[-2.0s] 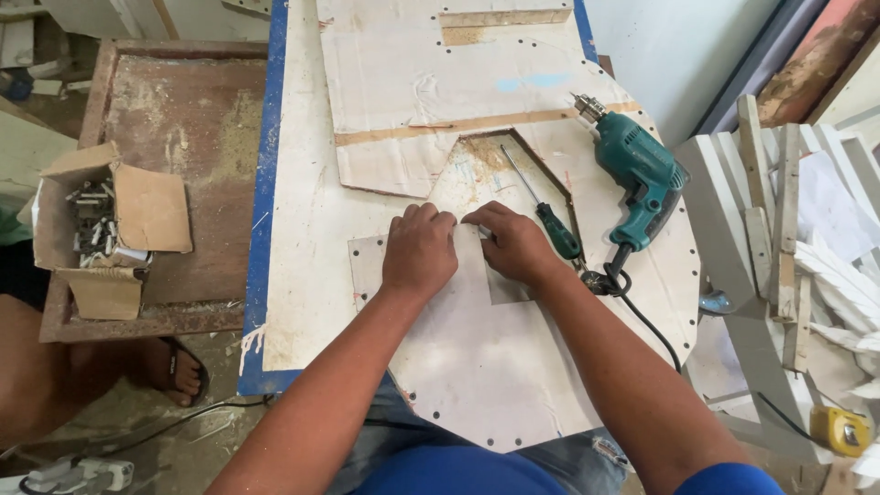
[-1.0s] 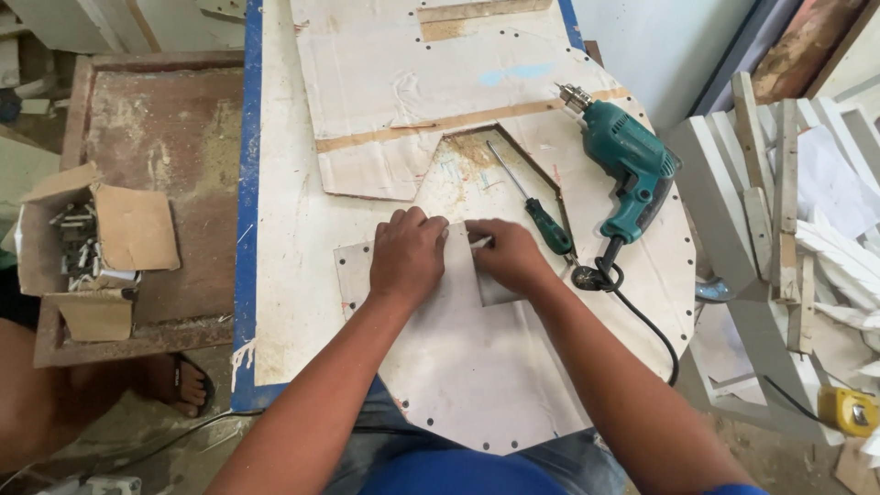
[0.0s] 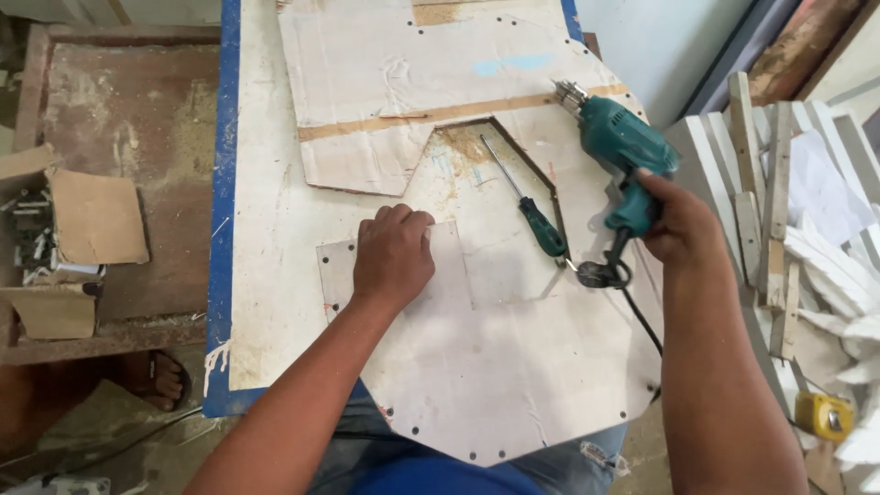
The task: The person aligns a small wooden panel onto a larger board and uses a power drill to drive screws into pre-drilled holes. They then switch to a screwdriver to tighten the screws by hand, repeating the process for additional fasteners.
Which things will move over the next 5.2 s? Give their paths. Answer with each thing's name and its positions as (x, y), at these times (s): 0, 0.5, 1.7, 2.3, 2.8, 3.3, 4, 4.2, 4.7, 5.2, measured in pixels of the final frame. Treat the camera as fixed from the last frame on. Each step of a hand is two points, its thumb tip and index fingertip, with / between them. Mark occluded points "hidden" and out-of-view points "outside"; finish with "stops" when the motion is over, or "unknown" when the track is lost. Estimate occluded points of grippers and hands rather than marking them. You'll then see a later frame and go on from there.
teal corded power drill: (628, 151) (638, 143) (551, 191) (520, 179) (515, 178) (515, 166) (508, 176) (511, 174) (512, 175) (502, 170)
right hand: (643, 175)/(644, 181) (671, 169)/(663, 168) (580, 227)/(584, 144) (555, 215)/(535, 135) (554, 215)/(533, 131) (545, 207)/(521, 132) (541, 217)/(516, 149) (541, 219)/(520, 151) (544, 215)/(516, 147) (532, 206)/(504, 147)

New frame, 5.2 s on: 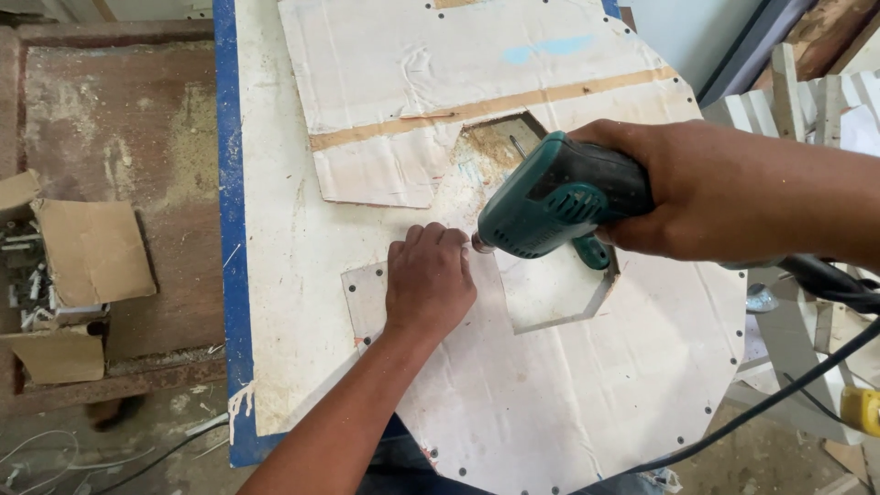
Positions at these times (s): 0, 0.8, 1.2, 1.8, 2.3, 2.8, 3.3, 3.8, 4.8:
teal corded power drill: (572, 199) (567, 207) (566, 207) (569, 203) (567, 204) (755, 165) (703, 208) (723, 222) (723, 222)
left hand: (461, 255)/(463, 242) (454, 258)/(464, 244) (456, 258)/(463, 247) (454, 257)/(463, 249) (454, 258)/(463, 250) (443, 258)/(456, 261) (451, 254)/(462, 242) (454, 255)/(458, 251) (47, 284)/(34, 294)
right hand: (601, 236)/(560, 163) (597, 245)/(553, 170) (598, 246)/(556, 167) (614, 226)/(544, 154) (615, 237)/(557, 146) (783, 202)/(757, 183) (731, 234)/(703, 238) (518, 304)/(514, 275) (462, 310)/(467, 262)

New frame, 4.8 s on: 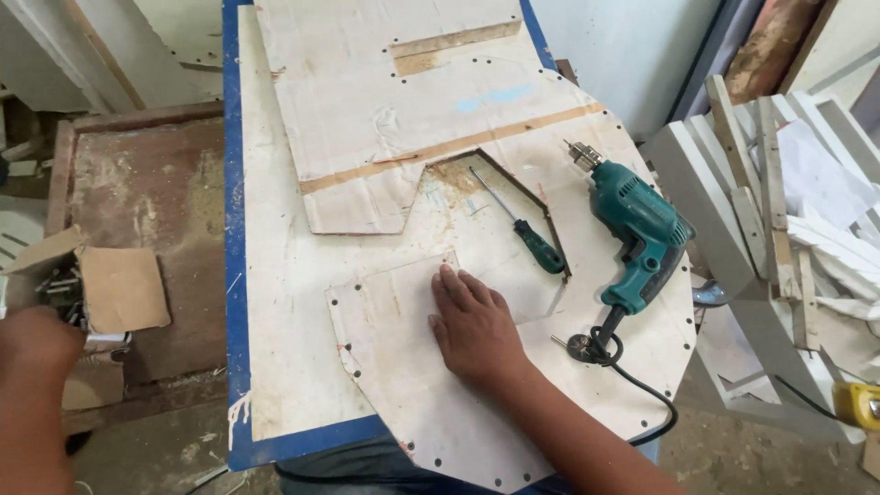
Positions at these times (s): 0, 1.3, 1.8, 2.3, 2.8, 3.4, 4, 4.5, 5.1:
left hand: (77, 331)/(65, 341) (72, 325)/(69, 334) (43, 292)/(39, 300) (69, 334)/(64, 352) (74, 329)/(67, 343) (52, 296)/(64, 330) (75, 333)/(70, 350) (78, 334)/(65, 344) (76, 332)/(76, 341)

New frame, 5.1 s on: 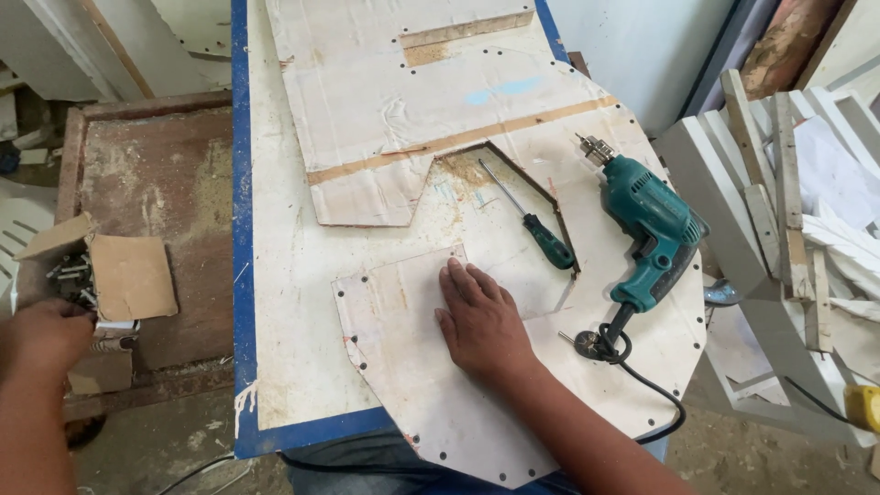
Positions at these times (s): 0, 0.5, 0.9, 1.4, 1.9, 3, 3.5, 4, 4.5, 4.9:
green-handled screwdriver: (532, 223) (532, 223) (532, 223) (532, 223) (532, 223) (543, 199) (496, 214) (469, 209) stops
small dark screw: hidden hidden (375, 226) (452, 245) hidden (449, 251) stops
left hand: (84, 319)/(84, 327) (20, 245)/(27, 206) (370, 234)/(369, 213) (450, 240)/(453, 236) (457, 252)/(460, 252) (455, 256)/(459, 250) (449, 257)/(453, 232) (452, 254)/(455, 242) stops
right hand: (439, 312)/(445, 271) (439, 313)/(445, 272) (441, 310)/(442, 273) (440, 310)/(443, 273) (440, 310)/(442, 274) (562, 222)/(568, 192) (530, 205)/(540, 152) (493, 193)/(495, 141) (496, 184)/(496, 140) (480, 183)/(492, 142)

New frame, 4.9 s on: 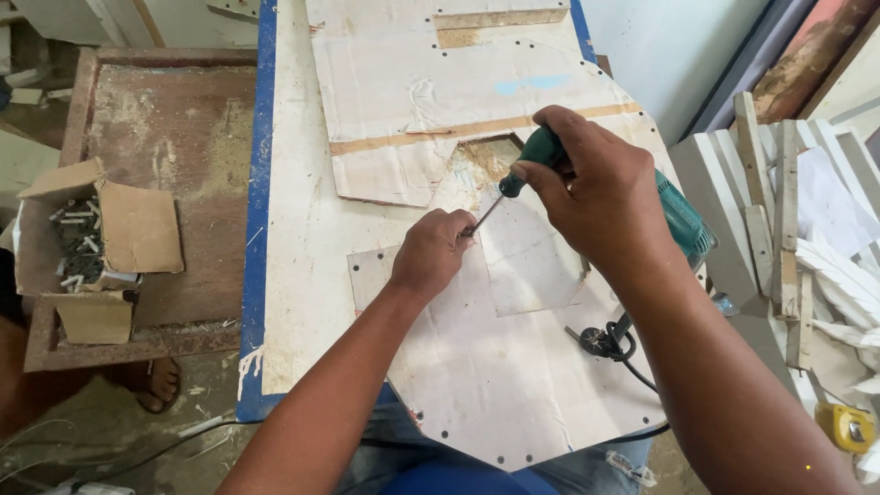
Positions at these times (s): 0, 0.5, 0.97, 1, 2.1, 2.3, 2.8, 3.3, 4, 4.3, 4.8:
green-handled screwdriver: (512, 184) (504, 191) (506, 186) (504, 186) (501, 189) (497, 186) (505, 187) (495, 191) (497, 186) (496, 192) (508, 187)
right hand: (521, 168)/(539, 127) (500, 154)/(570, 174) (490, 151)/(558, 158) (489, 151)/(552, 161) (517, 146)/(483, 112) (491, 149)/(538, 145) (496, 152)/(555, 142) (487, 154)/(559, 155) (530, 144)/(500, 124) (485, 156)/(547, 139) (490, 156)/(539, 143)

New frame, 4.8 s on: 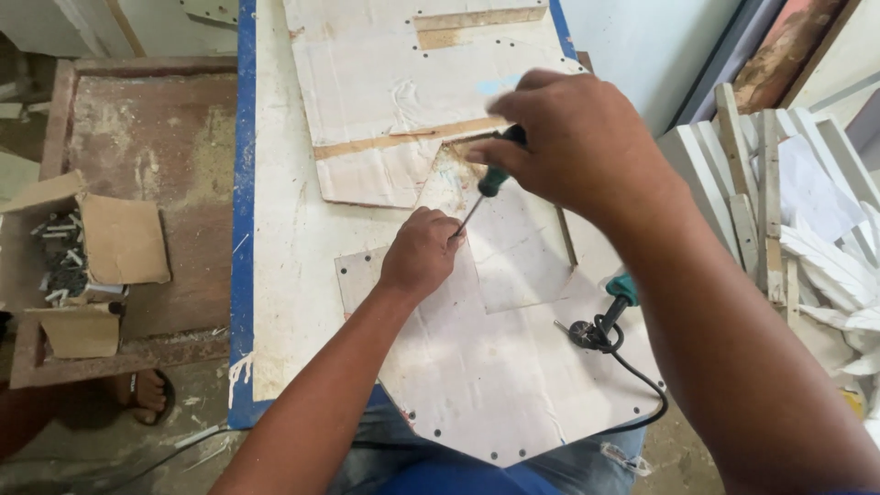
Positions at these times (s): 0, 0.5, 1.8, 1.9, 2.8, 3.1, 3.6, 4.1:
green-handled screwdriver: (488, 186) (472, 185) (481, 184) (488, 184) (469, 197) (478, 192) (482, 192) (478, 198)
right hand: (468, 155)/(516, 140) (491, 151)/(467, 147) (487, 141)/(488, 145) (480, 137)/(509, 145) (482, 171)/(466, 147) (465, 165)/(503, 146) (466, 160)/(509, 149) (454, 169)/(529, 167)

